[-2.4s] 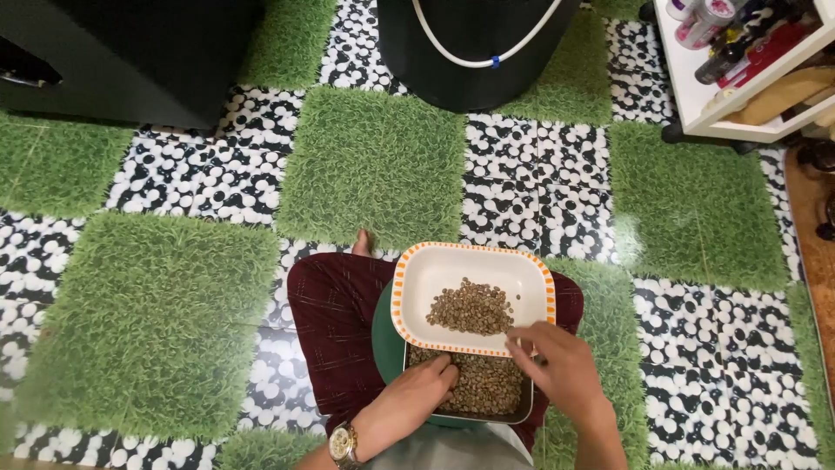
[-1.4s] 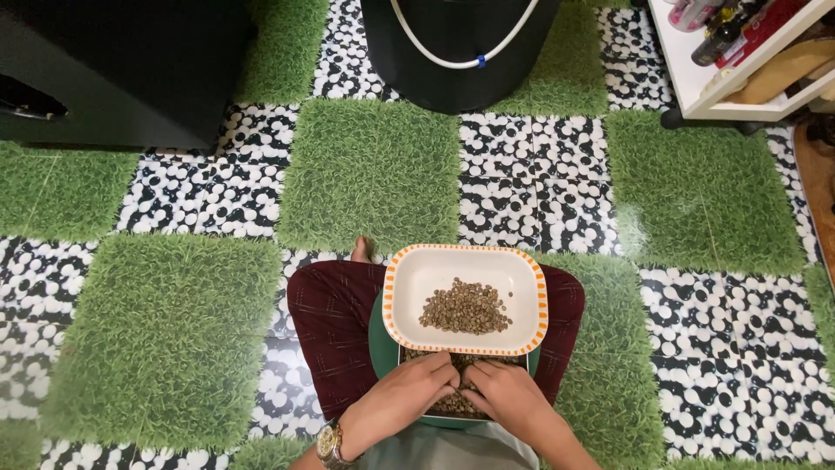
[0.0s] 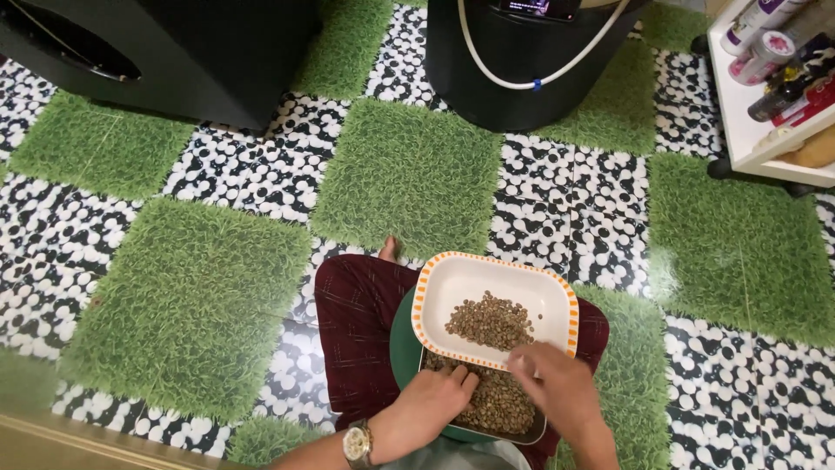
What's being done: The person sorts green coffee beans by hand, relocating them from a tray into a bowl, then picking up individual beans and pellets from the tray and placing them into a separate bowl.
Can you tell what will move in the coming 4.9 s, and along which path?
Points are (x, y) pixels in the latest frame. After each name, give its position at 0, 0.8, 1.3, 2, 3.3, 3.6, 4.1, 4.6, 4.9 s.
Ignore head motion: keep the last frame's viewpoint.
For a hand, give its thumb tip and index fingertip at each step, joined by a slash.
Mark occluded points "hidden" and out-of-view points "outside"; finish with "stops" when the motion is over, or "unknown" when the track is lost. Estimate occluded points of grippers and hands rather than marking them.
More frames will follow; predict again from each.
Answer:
left hand: (468, 405)/(463, 385) (465, 398)/(460, 395) (469, 401)/(461, 397) (481, 402)/(474, 400) (463, 402)/(457, 386) (460, 397)/(464, 388) (462, 397)/(460, 394) (473, 405)/(468, 401) (475, 355)/(470, 355)
right hand: (515, 365)/(513, 358) (476, 406)/(482, 396) (477, 405)/(482, 397) (512, 361)/(511, 356) (479, 407)/(485, 391) (479, 403)/(486, 395) (491, 400)/(491, 395) (512, 373)/(514, 362) (479, 416)/(485, 391)

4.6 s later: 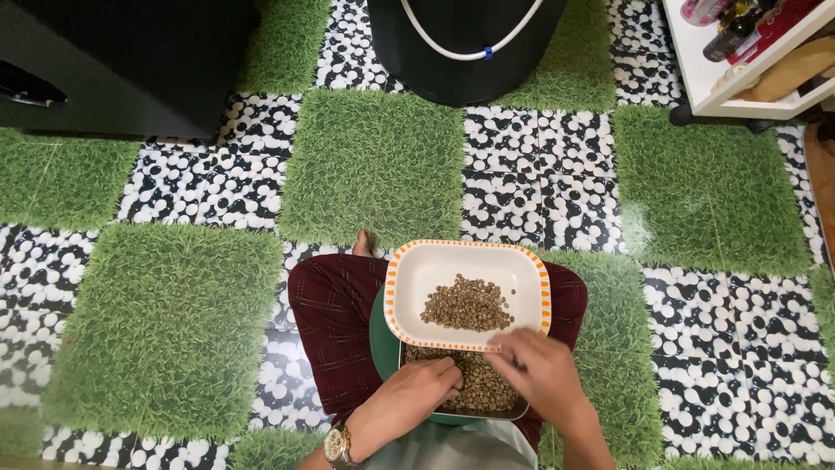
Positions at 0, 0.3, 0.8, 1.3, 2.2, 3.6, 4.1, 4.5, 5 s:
left hand: (454, 393)/(449, 390) (449, 344)/(443, 344) (450, 329)/(448, 325) (451, 340)/(448, 339) (456, 387)/(447, 380) stops
right hand: (489, 355)/(490, 343) (464, 401)/(468, 376) (456, 396)/(465, 385) (474, 392)/(476, 390) (464, 395)/(471, 374) (484, 356)/(485, 351) (467, 392)/(472, 385) (470, 390)/(473, 380) (474, 390)/(476, 383)

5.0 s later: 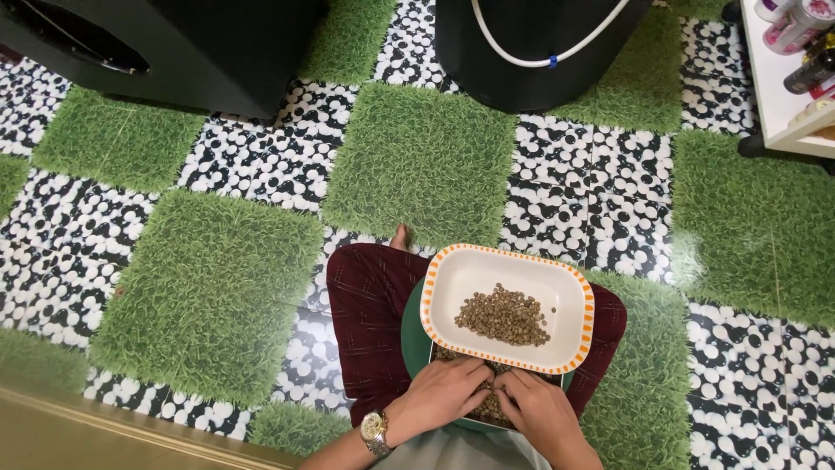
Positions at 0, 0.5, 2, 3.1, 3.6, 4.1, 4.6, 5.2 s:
right hand: (502, 396)/(504, 390) (513, 404)/(509, 396) (498, 397)/(504, 391) (493, 404)/(499, 385) (497, 397)/(502, 392) (529, 336)/(530, 334) (493, 392)/(503, 393) (494, 398)/(503, 397)

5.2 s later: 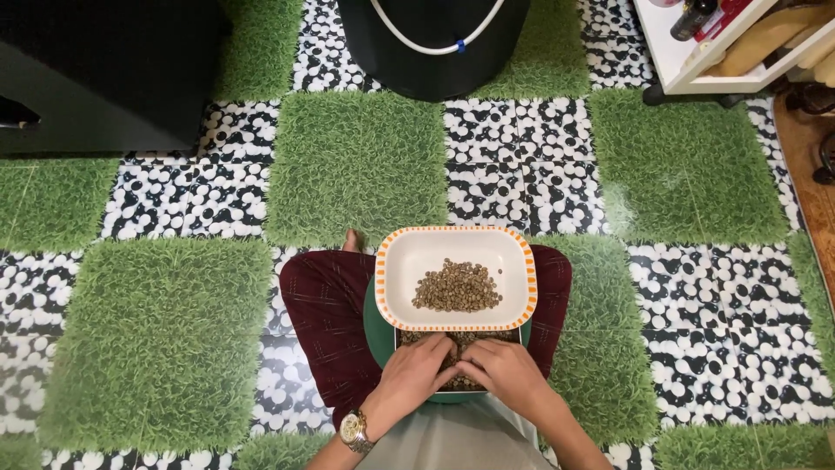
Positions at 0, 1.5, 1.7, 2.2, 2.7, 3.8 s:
right hand: (460, 367)/(470, 365) (464, 366)/(468, 359) (462, 366)/(467, 363) (473, 315)/(474, 312) (455, 377)/(465, 373) (476, 346)/(480, 346)

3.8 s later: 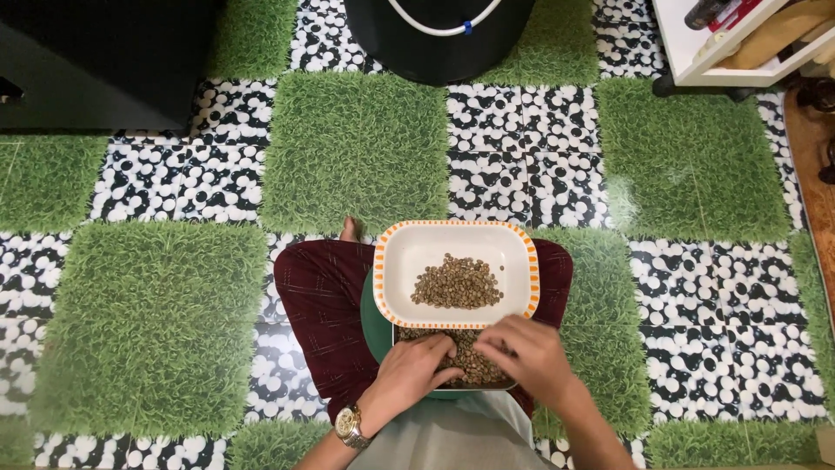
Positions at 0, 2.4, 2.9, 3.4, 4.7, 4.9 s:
green coffee bean: hidden hidden hidden hidden (461, 341) (467, 306)
left hand: (458, 373)/(446, 356) (466, 420)/(467, 391) (447, 377)/(445, 366) (447, 362)/(441, 358) stops
right hand: (477, 343)/(481, 343) (463, 144)/(455, 125) (462, 378)/(463, 366) (461, 362)/(463, 348) (467, 343)/(465, 337) (470, 309)/(471, 306)

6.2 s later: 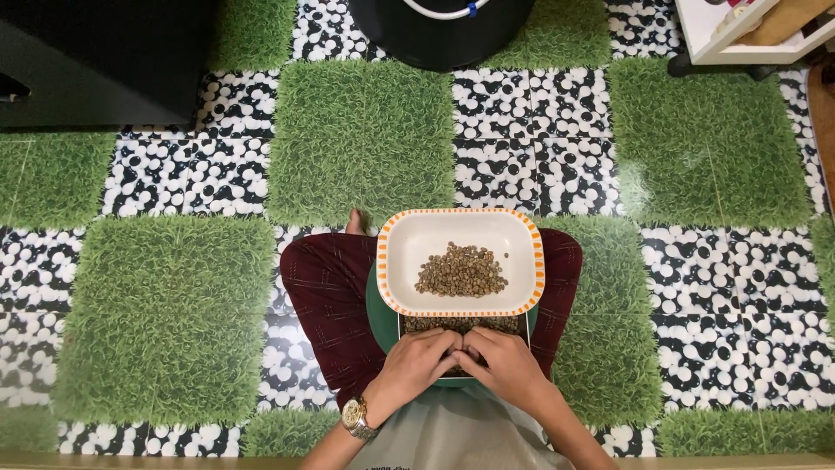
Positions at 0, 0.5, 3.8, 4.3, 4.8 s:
left hand: (460, 356)/(451, 349) (464, 356)/(455, 350) (438, 221)/(451, 215) (434, 224)/(443, 223) (375, 238)/(380, 231)
right hand: (458, 355)/(471, 357) (482, 331)/(485, 329) unknown

